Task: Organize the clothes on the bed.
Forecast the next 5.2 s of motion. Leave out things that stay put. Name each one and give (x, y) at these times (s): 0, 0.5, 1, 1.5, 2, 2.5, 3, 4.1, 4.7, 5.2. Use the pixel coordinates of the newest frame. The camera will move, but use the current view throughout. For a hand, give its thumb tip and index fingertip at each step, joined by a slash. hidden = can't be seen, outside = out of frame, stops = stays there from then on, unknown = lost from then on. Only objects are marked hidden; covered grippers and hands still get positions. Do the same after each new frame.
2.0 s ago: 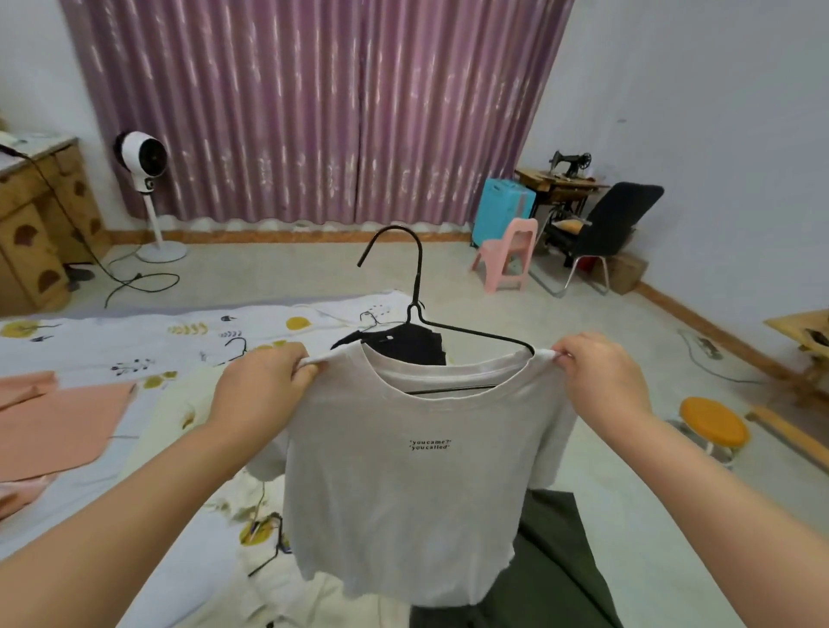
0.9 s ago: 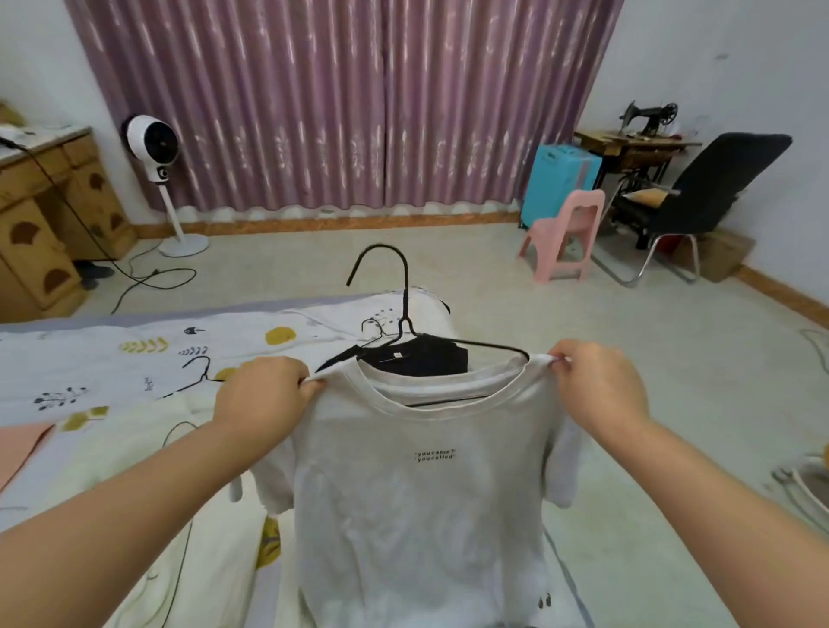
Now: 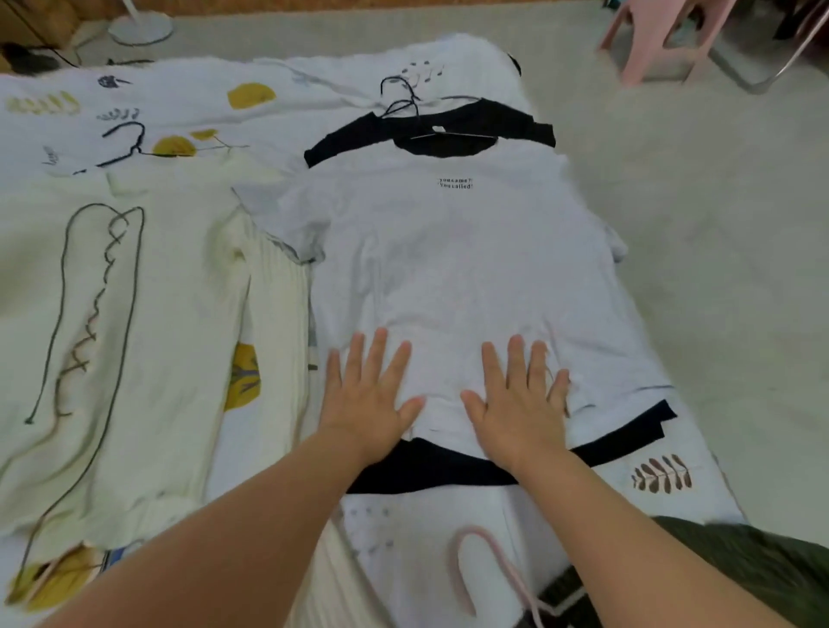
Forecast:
white printed T-shirt on black hanger: (460, 291) (458, 271) stops
left hand: (430, 396)/(402, 337) (310, 477)/(321, 460) outside unknown
right hand: (468, 385)/(492, 337) (518, 485)/(491, 457) outside unknown

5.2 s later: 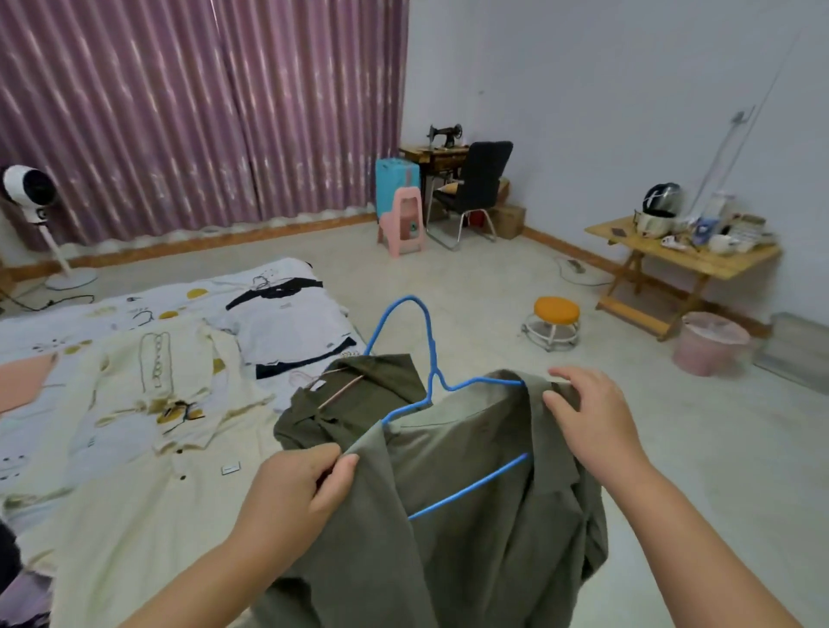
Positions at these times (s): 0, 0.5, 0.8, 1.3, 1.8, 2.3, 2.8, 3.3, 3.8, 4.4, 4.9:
sage green blazer on blue hanger: (447, 544) (449, 413) (389, 385) (363, 428) (366, 427) (360, 440) (360, 440) (360, 440) (360, 440) hidden hidden
black leather jacket on blue hanger: (8, 550) (8, 550) (8, 550) (8, 550) (8, 550) (8, 550) (8, 550) (8, 550) (8, 550) outside outside
left hand: (353, 463)/(314, 495) (378, 346)/(371, 373) (335, 345)/(327, 364) (295, 401)/(289, 406) (319, 414)/(315, 418) (297, 447)/(293, 448) (147, 582)/(143, 579) outside outside outside outside
right hand: (546, 392)/(547, 371) (495, 409)/(514, 386) (428, 401)/(443, 389) (368, 442)/(381, 433) (374, 437)/(379, 438) (378, 437)/(380, 438) (310, 465)/(313, 460) outside outside outside outside

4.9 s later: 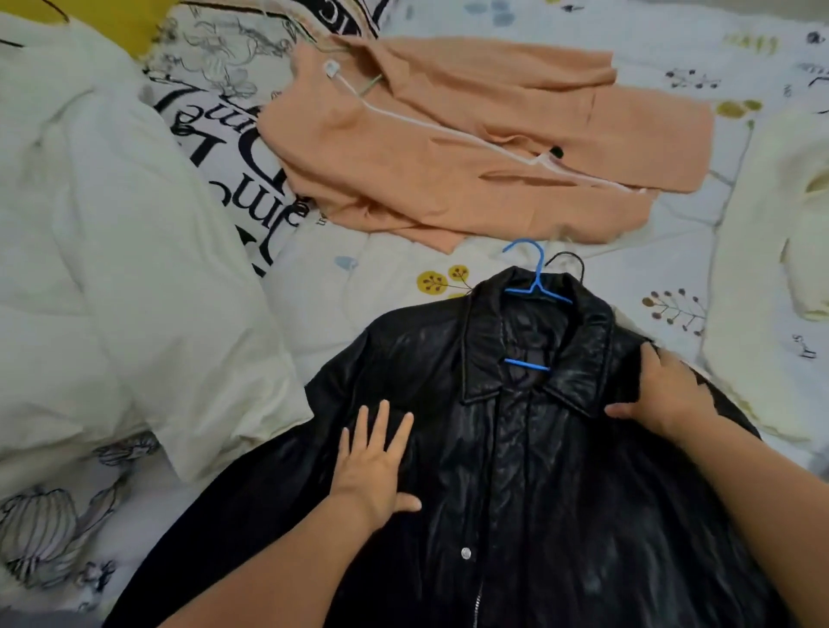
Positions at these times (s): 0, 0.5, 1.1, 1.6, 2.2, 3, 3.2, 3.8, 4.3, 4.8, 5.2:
black leather jacket on blue hanger: (486, 518) (495, 516) outside hidden hidden outside outside outside (19, 163) (223, 264) (223, 264)
left hand: (420, 495)/(408, 406) (414, 446)/(398, 387) outside unknown
right hand: (602, 409)/(646, 341) (637, 414)/(687, 412) unknown

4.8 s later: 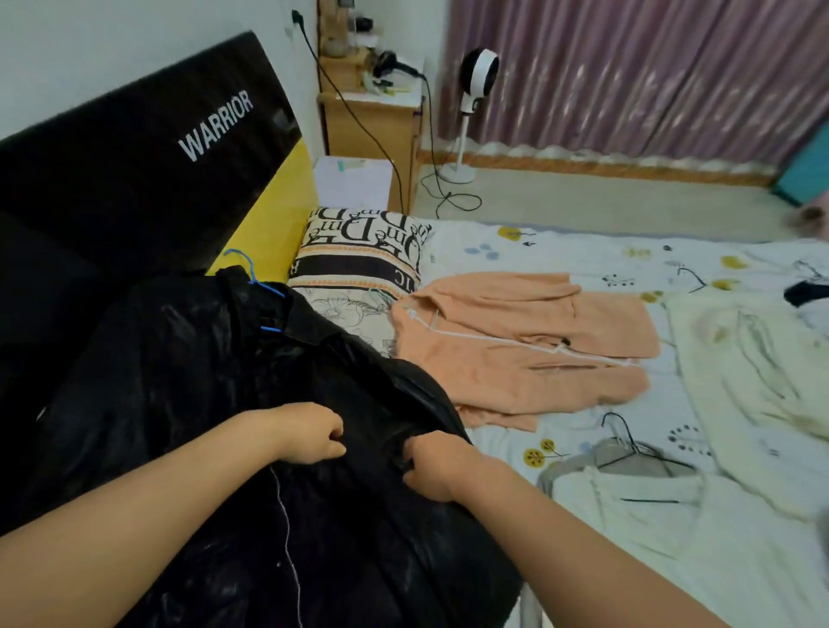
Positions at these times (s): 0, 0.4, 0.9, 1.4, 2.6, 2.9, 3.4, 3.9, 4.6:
cream collared cardigan on black hanger: (686, 550) (686, 550) (686, 550) (687, 578) outside outside outside outside outside
left hand: (348, 446)/(341, 436) (503, 525)/(481, 518) (637, 536)/(616, 518) (583, 489)/(573, 458) (745, 542)/(758, 559) outside outside unknown
right hand: (408, 469)/(408, 458) (617, 569)/(608, 548) (808, 598)/(790, 584) (710, 499)/(713, 462) outside outside unknown

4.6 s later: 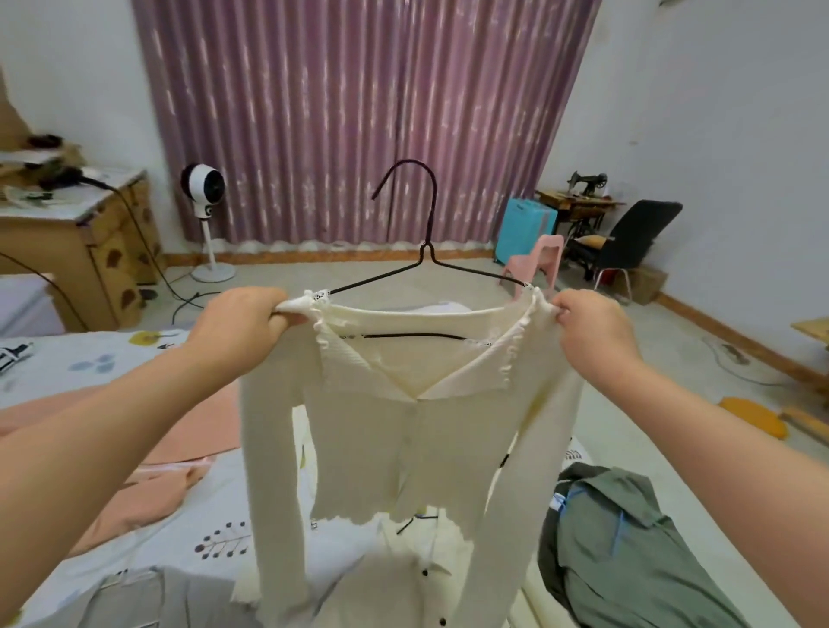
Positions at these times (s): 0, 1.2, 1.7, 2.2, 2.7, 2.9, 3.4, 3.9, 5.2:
cream collared cardigan on black hanger: (412, 434) (368, 412) (360, 439) (361, 442) (361, 429) stops
gray-beige blazer on white hanger: (143, 602) (143, 602) (143, 602) (143, 602) (143, 602) (143, 602) outside outside hidden
left hand: (303, 305)/(274, 323) (301, 339)/(295, 348) (354, 437)/(330, 436) (348, 462)/(338, 450) (276, 543)/(276, 536) (185, 627)/(178, 614) outside outside unknown
right hand: (567, 308)/(554, 312) (429, 327)/(420, 328) (371, 440)/(376, 424) (377, 454)/(378, 450) (349, 515)/(341, 512) (317, 564)/(303, 566) (189, 615)/(192, 588) outside unknown

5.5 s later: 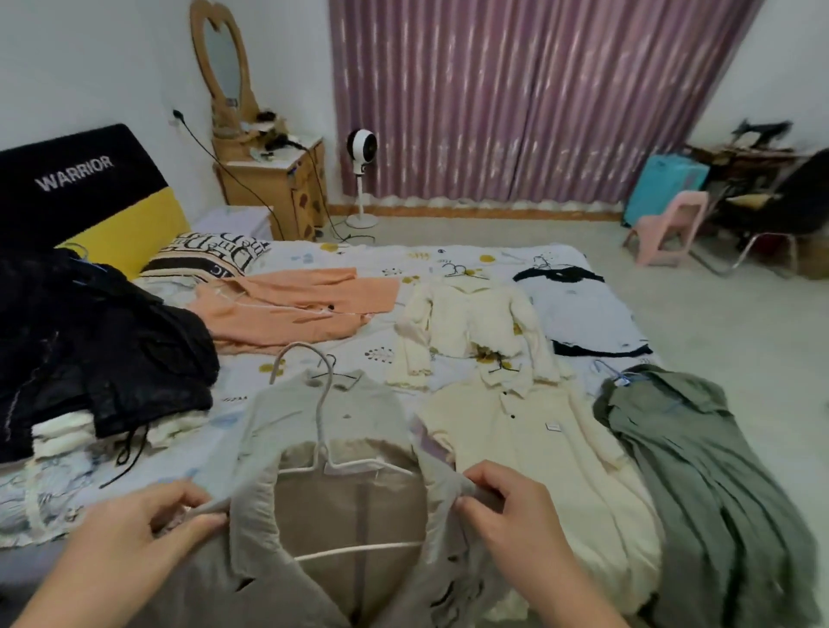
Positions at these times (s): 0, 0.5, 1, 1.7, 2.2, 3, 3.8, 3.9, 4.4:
gray-beige blazer on white hanger: (350, 583) outside outside outside (772, 410) (705, 444) (751, 448) stops
left hand: (220, 535)/(219, 521) (577, 604)/(559, 604) outside outside (718, 364)/(715, 376) (656, 425)/(644, 410) (726, 423)/(706, 419) (719, 421)/(695, 415) (556, 447)/(533, 445)
right hand: (454, 505)/(452, 509) outside outside outside (811, 440)/(828, 427) (698, 463)/(701, 462) (816, 453)/(801, 453) (813, 444)/(798, 444) (662, 423)/(644, 414)

